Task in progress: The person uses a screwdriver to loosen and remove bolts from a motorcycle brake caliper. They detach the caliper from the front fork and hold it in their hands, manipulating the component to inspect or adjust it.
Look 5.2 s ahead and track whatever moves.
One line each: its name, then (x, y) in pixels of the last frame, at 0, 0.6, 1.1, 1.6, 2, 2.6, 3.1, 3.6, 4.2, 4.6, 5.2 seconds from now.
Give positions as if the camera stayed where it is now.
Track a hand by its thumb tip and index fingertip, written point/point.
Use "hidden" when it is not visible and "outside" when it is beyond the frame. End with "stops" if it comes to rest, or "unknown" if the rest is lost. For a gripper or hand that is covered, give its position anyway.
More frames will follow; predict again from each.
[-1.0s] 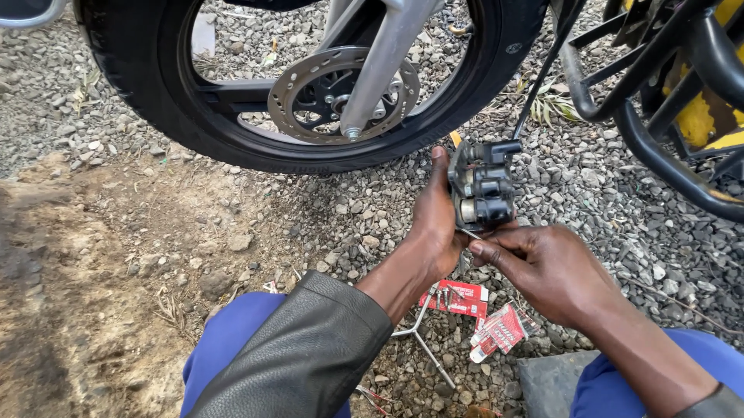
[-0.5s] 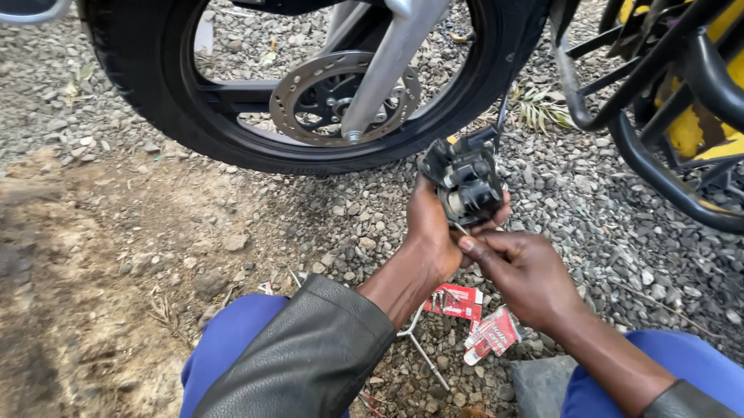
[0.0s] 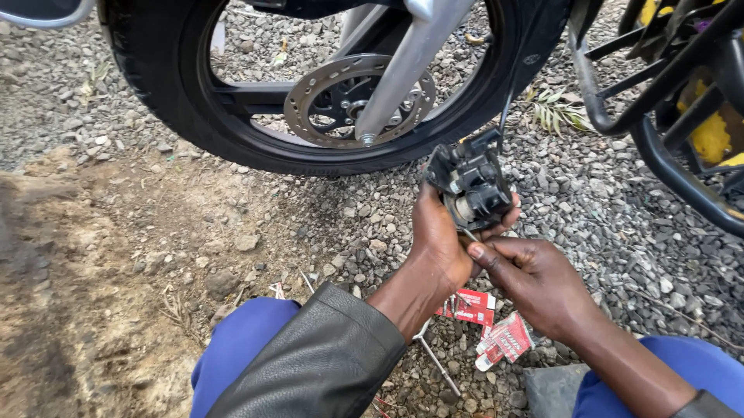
black brake caliper: (472, 182) (472, 187) (479, 189) (484, 196) (482, 194) (498, 196) (502, 184) (502, 183) (487, 207) (501, 207) (507, 215)
thin metal rod tool: (471, 236) (468, 242) (487, 245) (479, 246) (474, 252) (488, 253) (488, 248) (490, 245) (502, 239) (541, 260) (546, 257)
left hand: (444, 165)/(493, 176) (443, 176)/(499, 181) (445, 153)/(507, 155) (443, 159)/(509, 169) (440, 160)/(503, 172) (472, 156)/(489, 167) (460, 136)/(500, 146) (458, 137)/(491, 135) (463, 158)/(455, 186) (475, 157)/(474, 181) (466, 171)/(477, 188)
right hand: (479, 248)/(476, 282) (470, 258)/(479, 293) (500, 261)/(481, 294) (484, 257)/(472, 290) (480, 262)/(469, 297) (496, 260)/(488, 301) (495, 260)/(481, 296) (497, 253)/(485, 292) (510, 256)/(499, 302) (475, 258)/(489, 261) (488, 252)/(495, 276)

